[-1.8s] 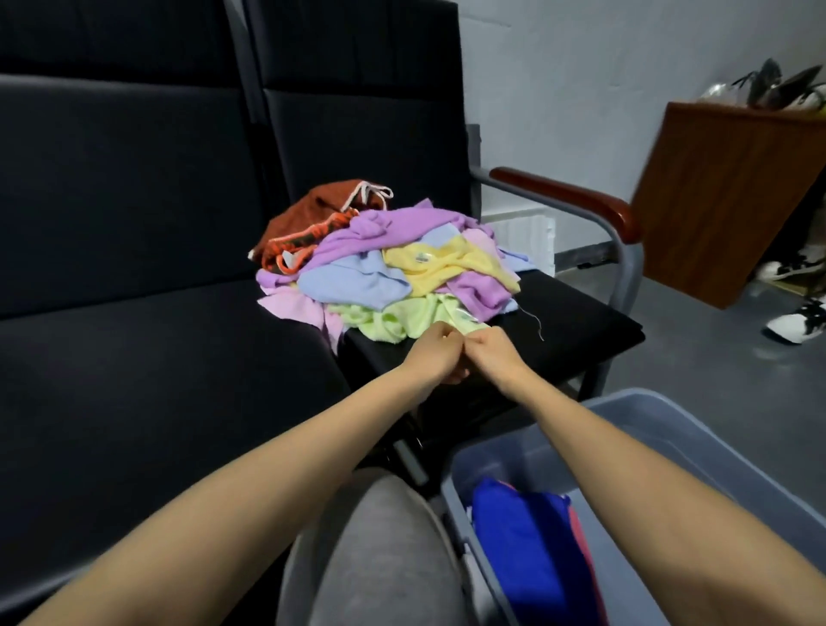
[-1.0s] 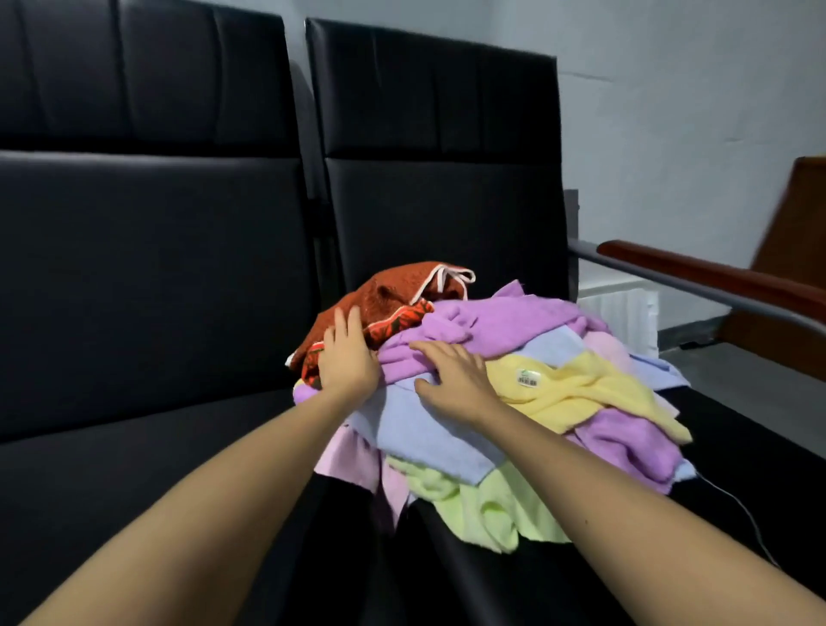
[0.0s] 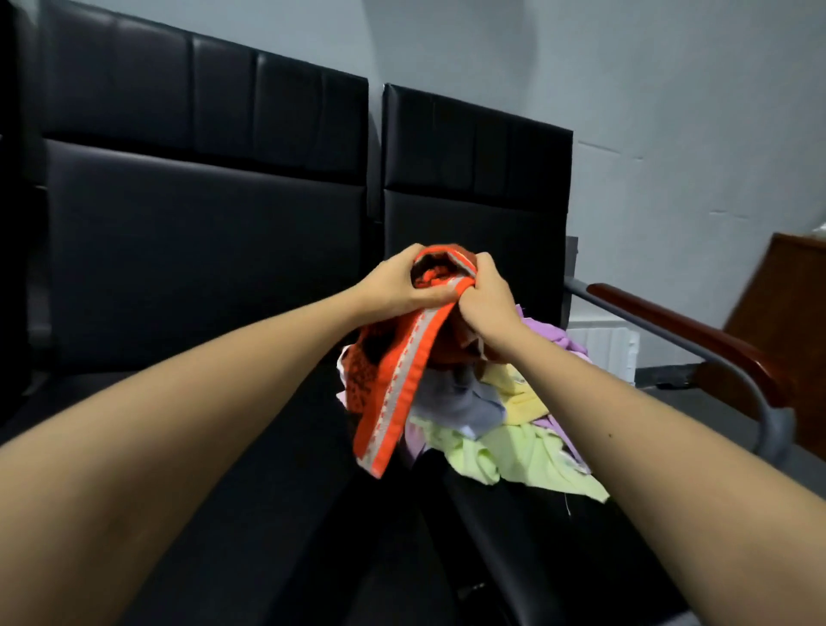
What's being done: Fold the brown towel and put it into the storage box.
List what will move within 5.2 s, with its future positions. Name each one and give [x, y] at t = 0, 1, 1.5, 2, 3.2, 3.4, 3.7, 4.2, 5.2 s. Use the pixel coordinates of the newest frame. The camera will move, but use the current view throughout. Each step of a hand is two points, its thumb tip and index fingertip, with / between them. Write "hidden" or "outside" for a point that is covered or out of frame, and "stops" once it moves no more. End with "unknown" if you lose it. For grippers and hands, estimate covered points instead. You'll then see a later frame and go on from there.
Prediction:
brown towel with orange leaf band: [410, 342] [242, 465] [293, 473] [208, 437] [225, 449] [240, 452] [261, 463] [226, 480] [21, 527]
left hand: [452, 297]/[444, 268] [131, 474]/[149, 457] [230, 497]/[224, 461] [151, 435]/[109, 398] [148, 348]/[167, 349] [175, 341]/[191, 337] [215, 380]/[219, 368] [189, 379]/[192, 375] [24, 310]/[31, 324]
right hand: [465, 287]/[460, 273] [273, 499]/[272, 450] [298, 530]/[296, 529] [265, 429]/[256, 409] [335, 363]/[338, 380] [332, 366]/[334, 378] [323, 384]/[325, 390] [309, 401]/[315, 392] [162, 427]/[171, 420]

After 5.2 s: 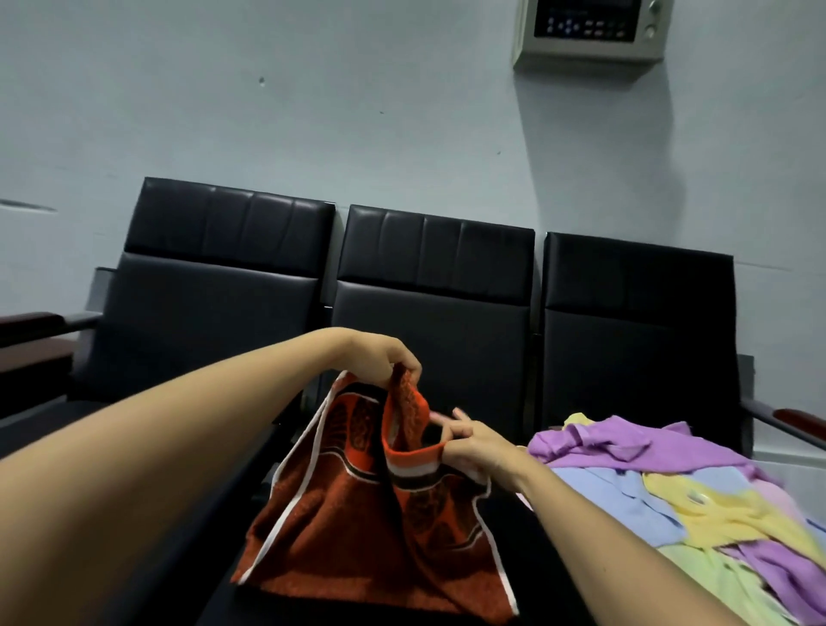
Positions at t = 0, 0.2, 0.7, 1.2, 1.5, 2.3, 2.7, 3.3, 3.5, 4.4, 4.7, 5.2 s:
brown towel with orange leaf band: [374, 510] [365, 510] [358, 514] [359, 514] [396, 500] [439, 484] [446, 424] [429, 497] [431, 475] hidden hidden [416, 558]
left hand: [390, 387]/[401, 395] [371, 381]/[385, 386] [349, 393]/[364, 397] [347, 393]/[354, 395] [336, 403]/[336, 394] [356, 376]/[338, 378] [347, 324]/[343, 311] [320, 398]/[324, 405] [347, 377]/[346, 382] unknown
right hand: [442, 467]/[450, 462] [431, 470]/[436, 466] [407, 478]/[414, 471] [428, 497]/[434, 494] [476, 427]/[467, 423] [522, 399]/[528, 409] [539, 316]/[549, 323] [525, 433]/[526, 432] [515, 407]/[523, 405] unknown

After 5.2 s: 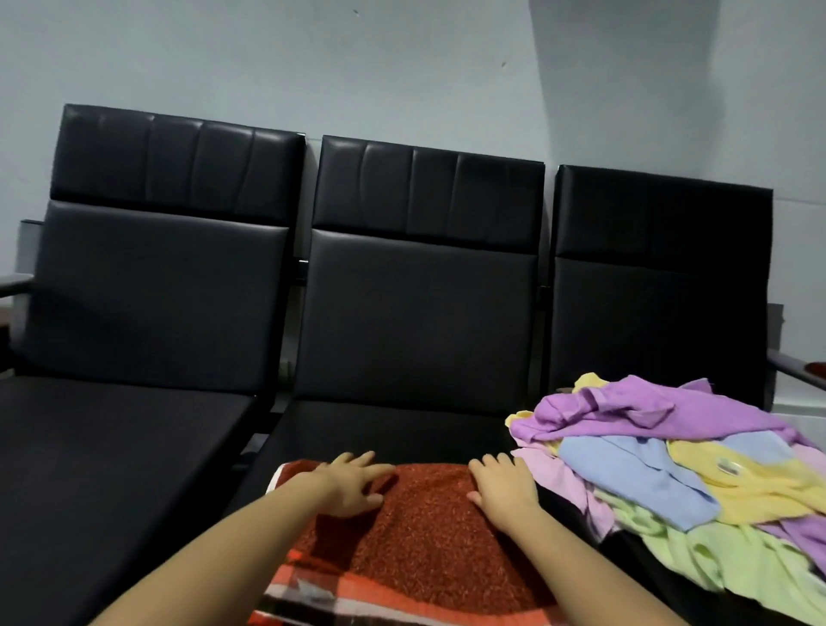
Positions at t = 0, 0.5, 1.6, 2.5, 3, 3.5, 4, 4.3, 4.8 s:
brown towel with orange leaf band: [413, 549] [425, 563] [420, 595] [412, 504] [411, 544] [414, 571] [413, 579] [430, 440] [421, 499]
left hand: [381, 500]/[391, 471] [377, 499]/[380, 467] [346, 604]/[348, 592] [405, 482]/[416, 455] [421, 511]/[390, 494] [383, 518]/[356, 503] [372, 509]/[357, 501] [382, 416]/[387, 401] [376, 509]/[365, 508]
right hand: [475, 475]/[474, 461] [516, 460]/[517, 444] unknown

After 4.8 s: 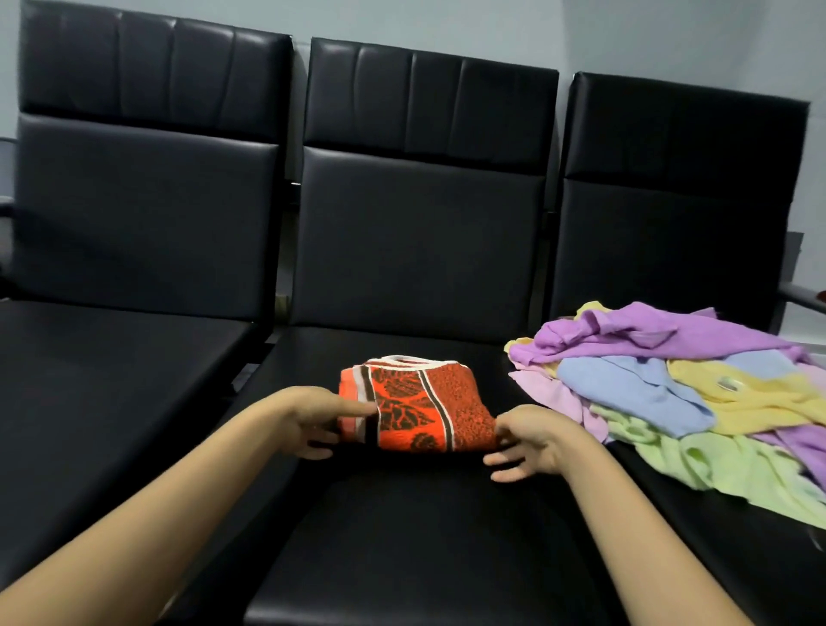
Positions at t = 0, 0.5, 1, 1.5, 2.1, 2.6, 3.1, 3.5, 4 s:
brown towel with orange leaf band: [417, 405] [419, 448] [416, 420] [421, 445] [428, 445] [546, 462] outside outside outside
left hand: [371, 413]/[361, 414] [376, 426]/[351, 442] [366, 377]/[370, 382] [392, 413]/[369, 418] [394, 416]/[390, 406] [510, 421]/[509, 423] outside outside outside
right hand: [489, 435]/[480, 435] [472, 437]/[493, 461] [471, 376]/[467, 376] [450, 420]/[466, 426] [458, 423]/[460, 415] [569, 433]/[566, 413] outside outside outside

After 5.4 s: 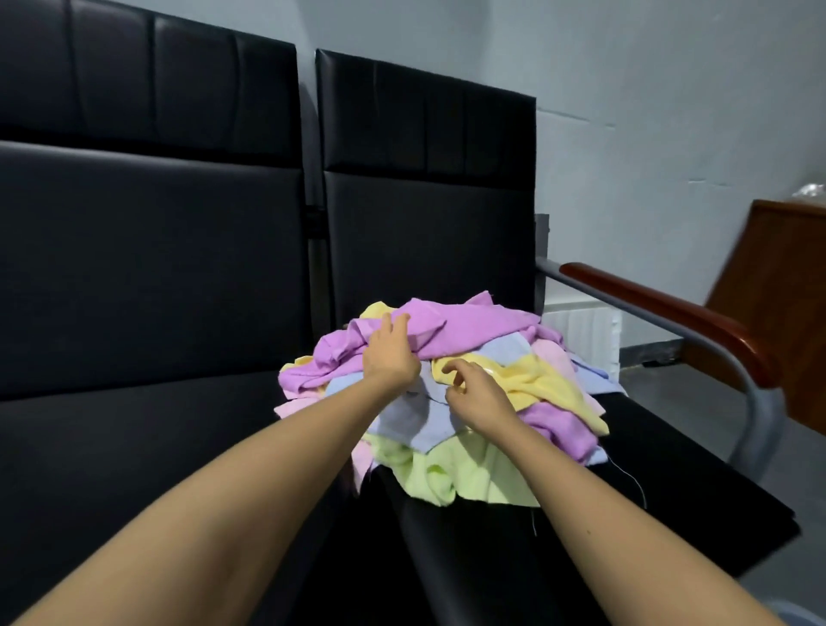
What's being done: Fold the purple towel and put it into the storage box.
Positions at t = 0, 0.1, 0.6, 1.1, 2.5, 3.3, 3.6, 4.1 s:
purple towel: [432, 329] [426, 329] [425, 333] [412, 369] [353, 425] [65, 299] [62, 446] [39, 523]
left hand: [403, 356]/[403, 313] [398, 358]/[393, 314] [447, 329]/[433, 334] [435, 440]/[433, 410] [315, 393]/[340, 419] [1, 286]/[34, 263] outside/[11, 465] outside
right hand: [449, 387]/[440, 368] [439, 380]/[430, 362] [437, 349]/[430, 327] [465, 279]/[445, 278] [372, 335]/[334, 401] [188, 247]/[192, 257] [174, 481]/[179, 429] [191, 538]/[172, 552]

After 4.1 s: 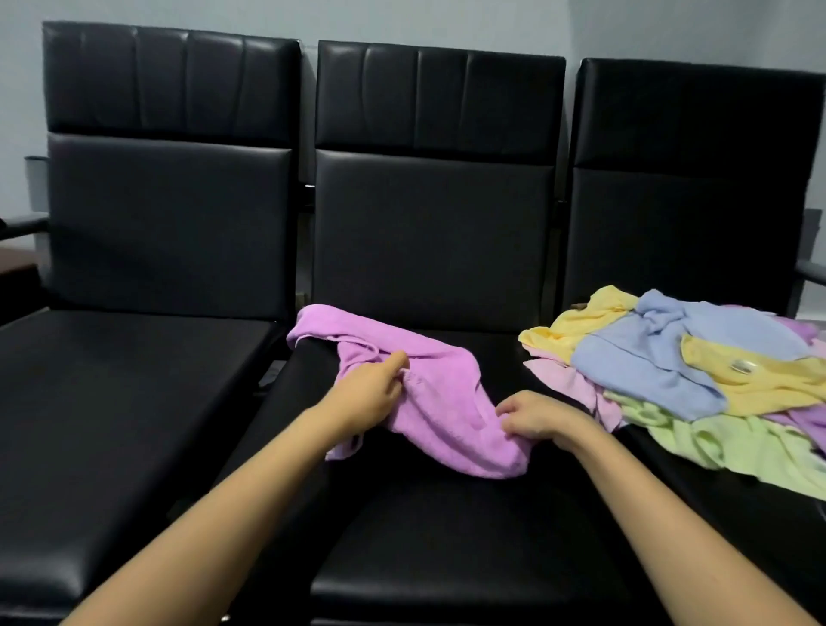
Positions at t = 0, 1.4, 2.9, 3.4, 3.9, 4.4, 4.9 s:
purple towel: [419, 394] [401, 446] [438, 436] [433, 456] [424, 475] [432, 470] [419, 470]
left hand: [395, 380]/[400, 378] [394, 407]/[398, 395] [399, 333]/[394, 334] [399, 363]/[393, 354] [360, 393]/[358, 385] [388, 363]/[385, 354] [381, 352]/[362, 362]
right hand: [505, 431]/[493, 436] [427, 406]/[405, 400] [505, 366]/[505, 364] [481, 373]/[483, 376] [523, 388]/[510, 384] [514, 384]/[515, 399] [526, 375]/[534, 380]

